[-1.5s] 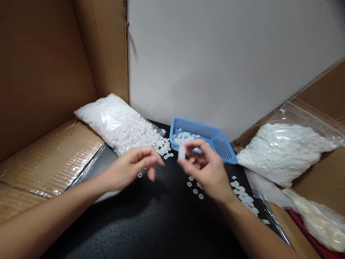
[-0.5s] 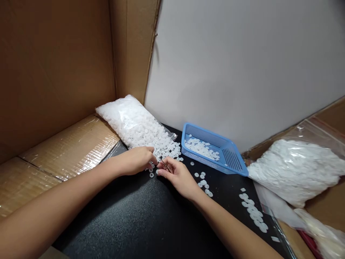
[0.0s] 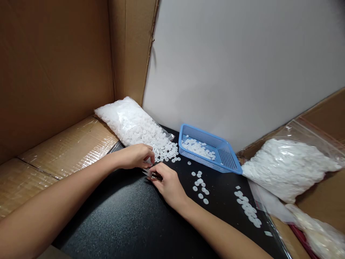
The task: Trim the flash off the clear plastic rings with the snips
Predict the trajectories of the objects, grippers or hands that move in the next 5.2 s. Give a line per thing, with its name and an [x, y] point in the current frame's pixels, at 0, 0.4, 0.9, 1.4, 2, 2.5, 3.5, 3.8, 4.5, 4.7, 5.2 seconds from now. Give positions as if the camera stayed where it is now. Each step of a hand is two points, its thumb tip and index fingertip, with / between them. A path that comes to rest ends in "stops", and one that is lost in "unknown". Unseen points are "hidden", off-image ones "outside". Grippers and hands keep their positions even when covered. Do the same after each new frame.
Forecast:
metal thread snips: [154, 176] [172, 173] [182, 179] [188, 177] [198, 182] [202, 178] [205, 179] [203, 179] [208, 174] [213, 169] [196, 166]
stack of clear plastic rings: hidden [163, 173] [170, 177] [175, 175] [182, 179] [184, 180] [187, 178] [185, 179] [190, 180] [188, 170] [181, 159]
left hand: [148, 165]/[152, 167] [145, 172]/[149, 174] [173, 192]/[170, 184] [183, 184]/[173, 183] [189, 172]/[187, 179] [192, 172]/[188, 180] [194, 186]/[194, 184] [194, 179]/[193, 184] [192, 173]/[193, 178] [191, 171]/[190, 169] [185, 161]/[180, 155]
right hand: [150, 178]/[149, 178] [162, 173]/[167, 173] [172, 182]/[172, 176] [171, 184]/[176, 174] [176, 189]/[181, 173] [177, 190]/[182, 174] [183, 185]/[185, 172] [181, 184]/[184, 172] [195, 185]/[187, 168] [193, 171]/[196, 169] [196, 175]/[204, 148]

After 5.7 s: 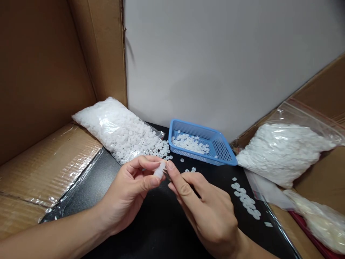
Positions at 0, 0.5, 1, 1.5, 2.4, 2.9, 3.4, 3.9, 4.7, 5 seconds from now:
metal thread snips: [169, 177] [168, 177] [168, 177] [197, 170] [180, 174] [180, 174] [179, 173] [180, 174] [188, 170] [179, 173]
stack of clear plastic rings: [160, 170] [160, 172] [160, 173] [162, 178] [171, 192] [170, 188] [170, 190] [171, 191] [166, 178] [163, 173]
left hand: [166, 176]/[157, 170] [167, 175]/[158, 171] [166, 177]/[158, 172] [168, 189]/[162, 149] [174, 203]/[170, 154] [170, 198]/[168, 150] [171, 202]/[167, 152] [171, 202]/[169, 153] [163, 188]/[160, 147] [160, 177]/[165, 148]
right hand: [176, 186]/[170, 159] [177, 185]/[171, 162] [178, 185]/[170, 160] [197, 174]/[190, 147] [170, 184]/[168, 189] [172, 181]/[166, 188] [173, 179]/[163, 186] [174, 181]/[162, 188] [188, 174]/[176, 168] [185, 177]/[172, 166]

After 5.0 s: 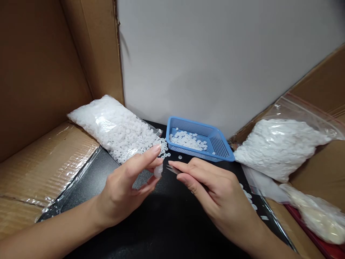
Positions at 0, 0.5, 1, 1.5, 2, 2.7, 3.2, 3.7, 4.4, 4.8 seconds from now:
metal thread snips: [175, 170] [174, 174] [172, 175] [177, 179] [186, 179] [186, 179] [192, 171] [180, 169] [180, 171] [179, 172]
stack of clear plastic rings: [158, 170] [159, 172] [160, 173] [161, 174] [166, 180] [168, 188] [165, 179] [167, 183] [168, 187] [166, 183]
left hand: [156, 174]/[159, 145] [157, 179]/[172, 158] [157, 179]/[171, 157] [162, 184]/[153, 134] [167, 190]/[156, 134] [168, 195]/[165, 140] [168, 192]/[156, 131] [169, 195]/[160, 139] [169, 198]/[157, 140] [171, 196]/[178, 160]
right hand: [181, 174]/[169, 164] [179, 174]/[166, 166] [176, 177]/[165, 168] [178, 182]/[166, 174] [174, 177]/[175, 180] [171, 186]/[177, 185] [171, 178]/[177, 174] [168, 181]/[166, 177] [168, 180]/[156, 183] [163, 185]/[163, 185]

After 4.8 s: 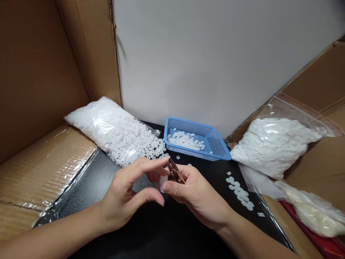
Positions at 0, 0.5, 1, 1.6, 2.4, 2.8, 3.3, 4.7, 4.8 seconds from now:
metal thread snips: [175, 172] [189, 148] [174, 154] [167, 170] [166, 172] [166, 173] [170, 174] [183, 168] [188, 151]
single clear plastic ring: hidden [153, 163] [154, 165] [157, 170] [158, 171] [158, 171] [160, 173] [162, 169] hidden
left hand: [168, 196]/[174, 161] [158, 163]/[158, 162] [160, 168]/[158, 163] [158, 174]/[158, 169] [161, 176]/[157, 171] [163, 173]/[156, 168] [164, 176]/[159, 170] [160, 166]/[162, 156] [153, 157]/[157, 153]
right hand: [159, 186]/[160, 186] [171, 145]/[172, 147] [173, 157]/[165, 144] [171, 172]/[163, 160] [172, 175]/[164, 162] [173, 175]/[163, 163] [177, 175]/[166, 167] [167, 159]/[166, 163] [174, 147]/[172, 150]

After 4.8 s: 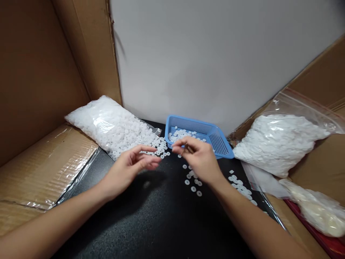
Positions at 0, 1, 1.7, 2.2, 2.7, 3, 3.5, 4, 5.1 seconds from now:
metal thread snips: [189, 150] [154, 163] [179, 177] [178, 182] [173, 181] [197, 160] [209, 174] [208, 185] [177, 180]
tall stack of plastic rings: hidden hidden hidden hidden hidden [187, 159] [199, 173] [198, 182] [162, 187]
left hand: [154, 156]/[158, 152] [155, 171]/[148, 165] [150, 171]/[148, 176] [141, 183]/[136, 182] [135, 183]/[135, 187] [145, 179]/[146, 186] [147, 183]/[152, 185] [160, 197]/[164, 201] [169, 197]/[166, 177]
right hand: [174, 145]/[173, 148] [154, 165]/[146, 165] [165, 175]/[167, 178] [171, 182]/[173, 184] [168, 184]/[167, 186] [183, 162]/[187, 160] [197, 175]/[199, 175] [192, 183]/[195, 183] [161, 190]/[167, 181]

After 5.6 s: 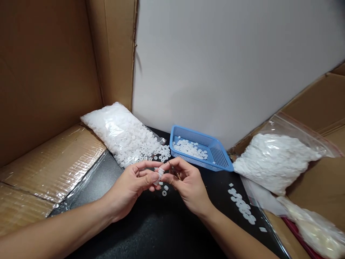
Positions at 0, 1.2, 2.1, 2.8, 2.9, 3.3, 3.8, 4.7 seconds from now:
metal thread snips: [176, 173] [179, 190] [178, 192] [180, 190] [180, 190] [176, 190] [176, 187] [206, 182]
tall stack of plastic rings: [160, 175] [162, 188] [163, 193] [164, 190] [164, 190] [163, 190] [161, 184] [162, 189]
left hand: [165, 172]/[164, 165] [165, 182]/[167, 172] [169, 185]/[169, 176] [171, 191]/[171, 176] [170, 191]/[169, 178] [169, 191]/[166, 180] [168, 182]/[167, 189] [167, 186]/[168, 185]
right hand: [159, 177]/[164, 172] [155, 203]/[162, 179] [158, 207]/[161, 183] [160, 202]/[162, 180] [160, 203]/[162, 180] [158, 204]/[162, 181] [155, 201]/[160, 177] [201, 182]/[199, 181]

